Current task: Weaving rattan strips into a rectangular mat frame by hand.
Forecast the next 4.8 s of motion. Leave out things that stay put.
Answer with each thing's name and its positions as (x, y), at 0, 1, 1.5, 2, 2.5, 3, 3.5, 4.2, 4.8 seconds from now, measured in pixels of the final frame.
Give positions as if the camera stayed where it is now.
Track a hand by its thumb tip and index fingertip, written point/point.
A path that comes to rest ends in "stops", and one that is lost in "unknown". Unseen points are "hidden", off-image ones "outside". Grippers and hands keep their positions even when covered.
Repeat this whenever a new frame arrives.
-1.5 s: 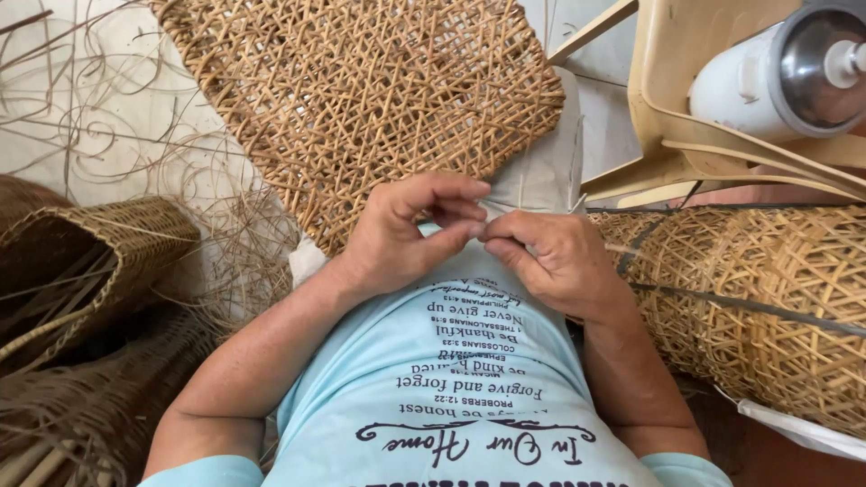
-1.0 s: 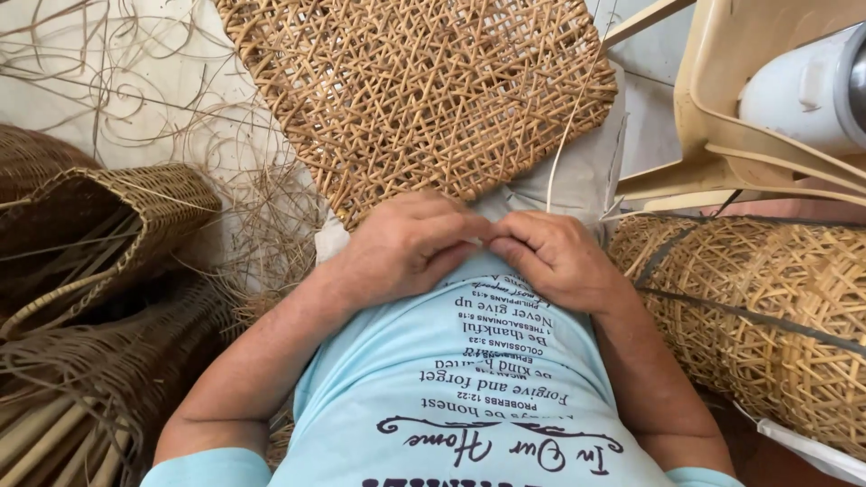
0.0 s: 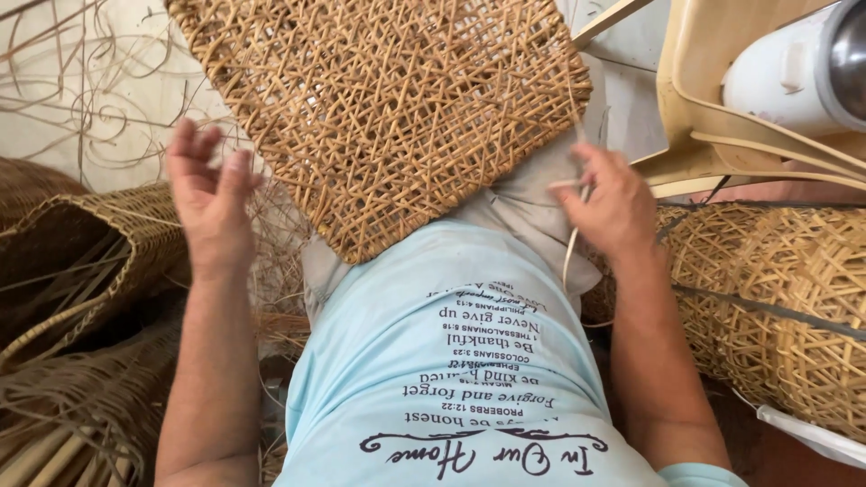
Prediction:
long thin rattan strip: (575, 233) (502, 240) (496, 222) (501, 226) (573, 171) (499, 263) (464, 256) (470, 264) (490, 259)
left hand: (234, 153)/(189, 116) (276, 169)/(261, 136) (274, 146)/(286, 133) (292, 159)/(294, 138) (276, 155)/(284, 136) (444, 288)/(441, 236) (462, 268)/(455, 257) (472, 289)/(463, 265) (493, 281)/(488, 266)
right hand: (560, 191)/(575, 150) (561, 94)/(572, 67) (549, 100)/(555, 81) (555, 103)/(568, 93) (539, 152)/(579, 106) (485, 238)/(483, 209) (470, 258)/(465, 253) (465, 260)/(470, 259) (486, 260)/(488, 252)

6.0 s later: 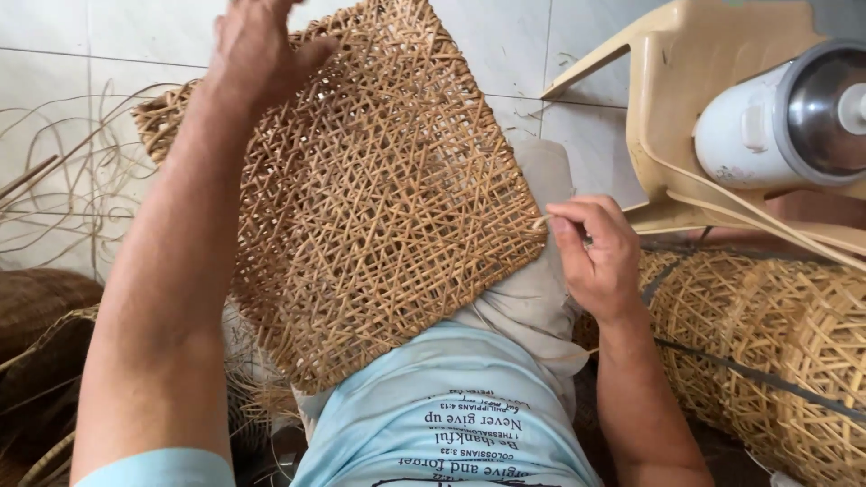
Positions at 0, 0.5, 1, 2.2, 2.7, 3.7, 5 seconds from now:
woven rattan mat frame: (355, 189) (368, 182) (396, 194) (366, 218) stops
long thin rattan strip: (544, 221) (562, 222) (607, 270) (473, 306) (453, 326) (504, 302) (578, 182)
left hand: (328, 39)/outside outside/(333, 14) outside/(374, 22) (467, 313)/(483, 291) (441, 330)/(441, 318) (436, 331)/(438, 303) (325, 283)/(335, 275)
right hand: (555, 222)/(549, 207) (566, 228)/(560, 215) (620, 277)/(618, 260) (489, 310)/(482, 306) (477, 337)/(467, 324) (522, 314)/(515, 305) unknown

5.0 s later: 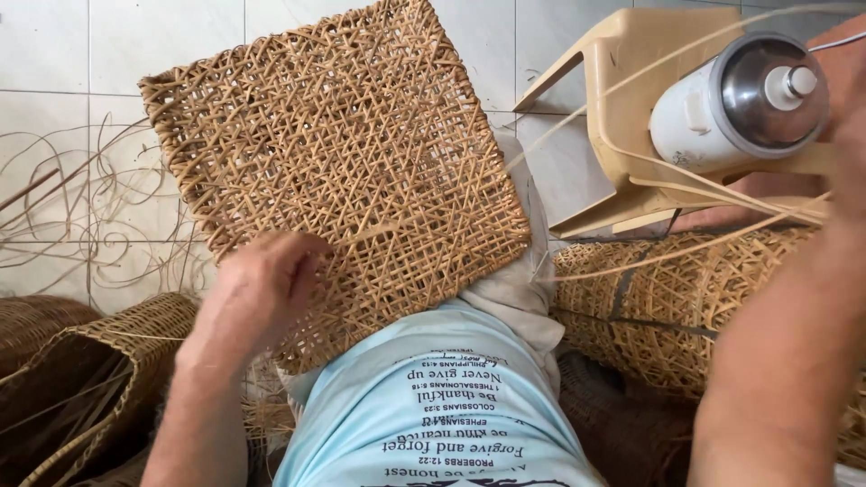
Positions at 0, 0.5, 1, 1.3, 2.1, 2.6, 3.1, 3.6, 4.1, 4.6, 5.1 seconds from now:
long thin rattan strip: (541, 142) (379, 64) (649, 277) (494, 84) (439, 3) (506, 127) (468, 224) (491, 288) (589, 189) (602, 219) (623, 259)
left hand: (304, 257)/(314, 249) (63, 250)/(68, 237) (150, 268)/(147, 239) (258, 228)/(264, 207) (252, 229)/(252, 207) (251, 216)/(256, 198) (382, 253)/(395, 253) (381, 268)/(391, 269) (331, 25)/outside outside/(307, 37) outside/(298, 38)

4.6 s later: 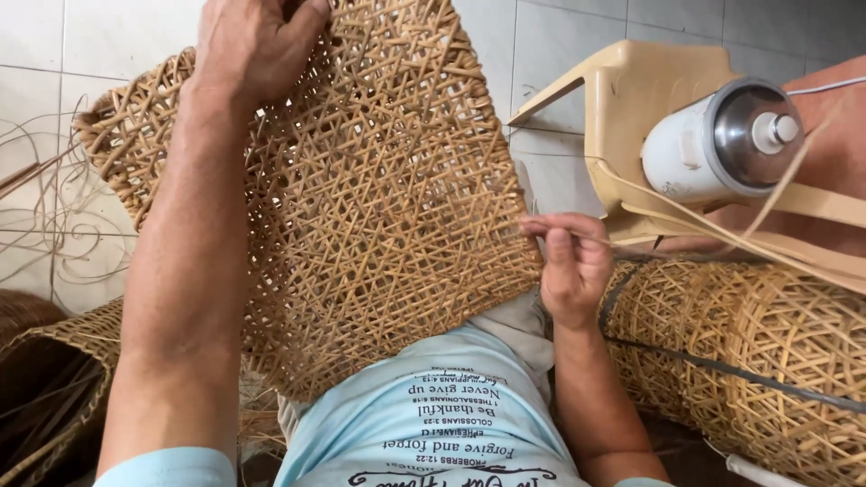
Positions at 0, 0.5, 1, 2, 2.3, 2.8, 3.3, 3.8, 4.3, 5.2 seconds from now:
woven rattan mat frame: (329, 183) (323, 184) (323, 200) (318, 188) (300, 176) stops
long thin rattan strip: (595, 238) (614, 279) (574, 237) (613, 235) (612, 243) (542, 273) (578, 239) (576, 197) (564, 191) (549, 211)
left hand: outside/(303, 29) outside/(294, 30) (288, 19)/(279, 48) (331, 35)/outside (460, 197)/(475, 169) (455, 226)/(456, 241) (448, 212)/(444, 228) (446, 198)/(449, 208) (410, 190)/(404, 175) (414, 203)/(414, 173)
right hand: (548, 235)/(548, 218) (557, 260)/(544, 249) (505, 222)/(500, 203) (497, 183)/(491, 164) (499, 195)/(488, 182) (490, 236)/(475, 226) (485, 223)/(477, 210) (514, 183)/(498, 174) (476, 140)/(469, 126) (455, 145)/(446, 132)

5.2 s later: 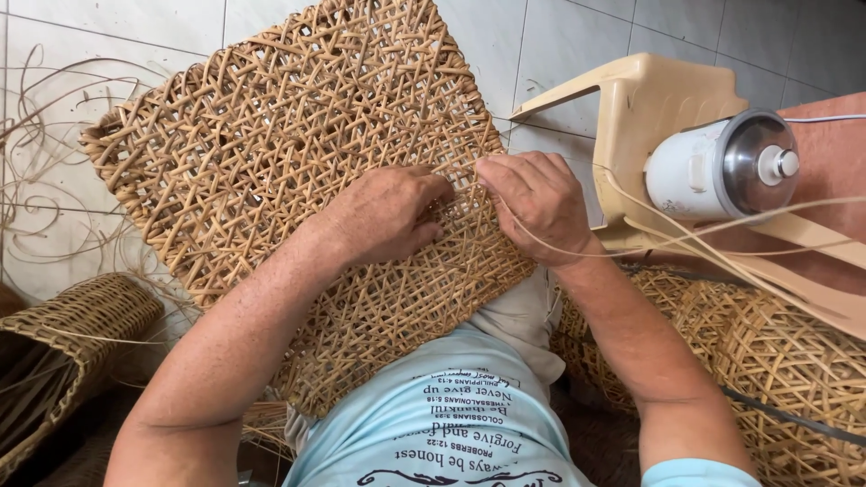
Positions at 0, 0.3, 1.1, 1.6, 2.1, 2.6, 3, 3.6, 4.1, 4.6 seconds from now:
long thin rattan strip: (575, 253) (567, 271) (588, 185) (593, 183) (603, 192) (591, 191) (582, 219) (582, 251) (590, 289) (588, 235)
left hand: (439, 231)/(439, 199) (436, 232)/(439, 200) (441, 229)/(441, 202) (441, 183)/(440, 151) (445, 175)/(449, 151) (458, 176)/(471, 160) (458, 180)/(470, 169) (454, 215)/(445, 180) (440, 242)/(435, 210) (444, 240)/(435, 211)
right hand: (485, 177)/(478, 164) (481, 176)/(472, 168) (504, 164)/(498, 155) (508, 157)/(500, 151) (528, 164)/(520, 155) (511, 174)/(500, 167) (503, 193)/(495, 184) (503, 179)/(497, 166) (491, 178)/(477, 170) (497, 165)/(498, 153)

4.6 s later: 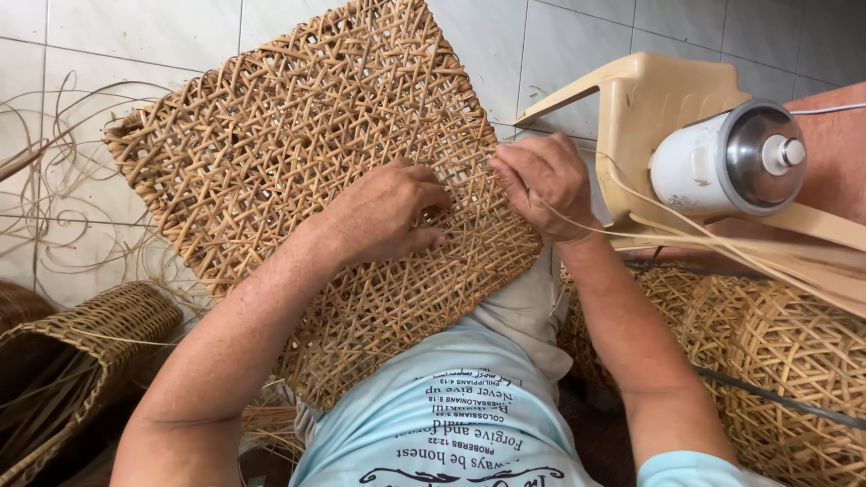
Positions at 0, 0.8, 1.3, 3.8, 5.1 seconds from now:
woven rattan mat frame: (329, 192) (329, 193) (335, 194) (340, 216) (333, 205)
long thin rattan strip: (589, 227) (585, 174) (589, 176) (320, 127) (347, 128)
left hand: (445, 236)/(436, 208) (445, 220)/(439, 194) (441, 180)/(438, 148) outside (72, 159)/(85, 150)
right hand: (496, 161)/(496, 149) (496, 155)/(494, 146) (495, 152)/(493, 149) (500, 165)/(483, 163) (493, 144)/(474, 144)

